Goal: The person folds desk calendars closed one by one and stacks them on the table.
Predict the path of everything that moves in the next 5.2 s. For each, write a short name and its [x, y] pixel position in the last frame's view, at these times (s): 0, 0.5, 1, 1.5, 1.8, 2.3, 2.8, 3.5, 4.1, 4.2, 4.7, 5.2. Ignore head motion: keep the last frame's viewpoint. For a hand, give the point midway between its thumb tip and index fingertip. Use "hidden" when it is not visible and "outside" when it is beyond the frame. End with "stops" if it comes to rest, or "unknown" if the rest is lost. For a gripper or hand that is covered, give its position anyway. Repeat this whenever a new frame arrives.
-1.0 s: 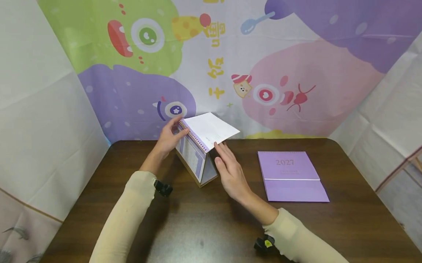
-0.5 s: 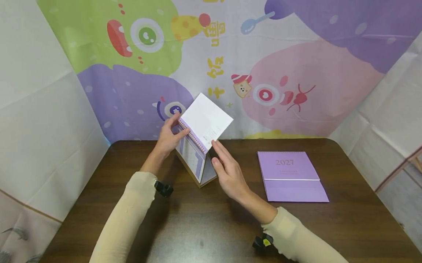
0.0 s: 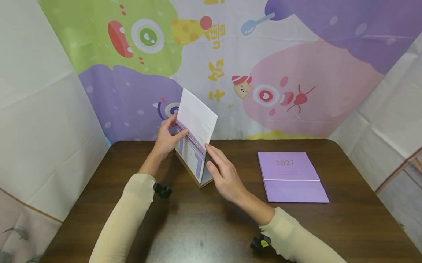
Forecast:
white 2027 desk calendar with brown base: [195, 150] [192, 152] [188, 151] [185, 153] [185, 154] [187, 155] [188, 155] [191, 156] stops
left hand: [182, 122] [177, 120] [156, 118] [153, 126] [158, 133] [164, 141] [169, 144] [172, 143] [172, 137] stops
right hand: [205, 152] [203, 157] [200, 160] [200, 163] [200, 164] [200, 167] [200, 170] [204, 170] [206, 154] stops

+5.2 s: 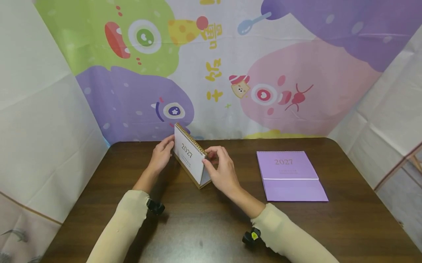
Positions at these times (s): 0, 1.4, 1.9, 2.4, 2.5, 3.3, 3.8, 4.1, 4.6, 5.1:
white 2027 desk calendar with brown base: [191, 156] [193, 158] [197, 160] [201, 161] [202, 161] [209, 162] [215, 162] [218, 161] [223, 162] [228, 161]
left hand: [174, 137] [172, 139] [173, 142] [177, 144] [177, 145] [181, 149] [185, 153] [188, 155] [193, 158] [197, 160]
right hand: [203, 155] [210, 154] [216, 155] [222, 154] [223, 154] [233, 152] [240, 150] [243, 149] [249, 145] [253, 144]

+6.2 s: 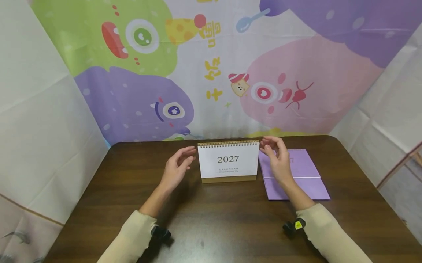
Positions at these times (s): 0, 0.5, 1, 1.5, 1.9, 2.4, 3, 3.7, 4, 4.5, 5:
white 2027 desk calendar with brown base: [228, 161] [228, 162] [229, 162] [228, 162] [229, 163] [230, 167] [230, 169] [230, 172] stops
left hand: [193, 151] [196, 152] [198, 154] [199, 154] [199, 154] [199, 156] [199, 157] [201, 158] [201, 158] [201, 158] [207, 154]
right hand: [260, 141] [254, 148] [253, 148] [253, 148] [254, 146] [252, 147] [250, 150] [246, 155] [246, 155] [244, 155] [238, 154]

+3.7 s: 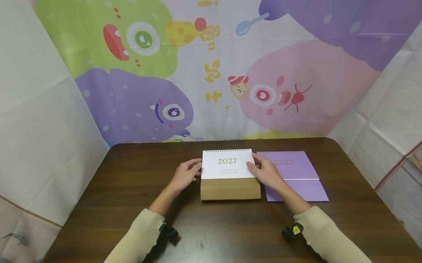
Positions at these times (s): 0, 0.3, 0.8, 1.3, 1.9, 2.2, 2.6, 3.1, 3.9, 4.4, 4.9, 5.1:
left hand: [200, 160] [200, 160] [201, 159] [207, 156] [215, 167] [216, 171] [217, 174] [217, 175] [210, 166] [206, 165] stops
right hand: [245, 156] [245, 157] [243, 157] [237, 155] [226, 166] [224, 169] [224, 172] [224, 173] [231, 164] [235, 164] [232, 165] [231, 165]

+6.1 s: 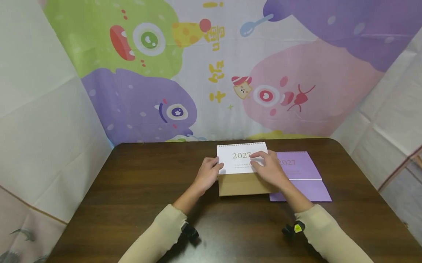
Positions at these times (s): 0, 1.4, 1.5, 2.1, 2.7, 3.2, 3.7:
white 2027 desk calendar with brown base: [245, 169] [288, 171] [290, 171] [293, 173] stops
left hand: [219, 158] [257, 158] [259, 159] [263, 160] stops
right hand: [247, 159] [290, 158] [291, 159] [295, 159] [293, 162] stops

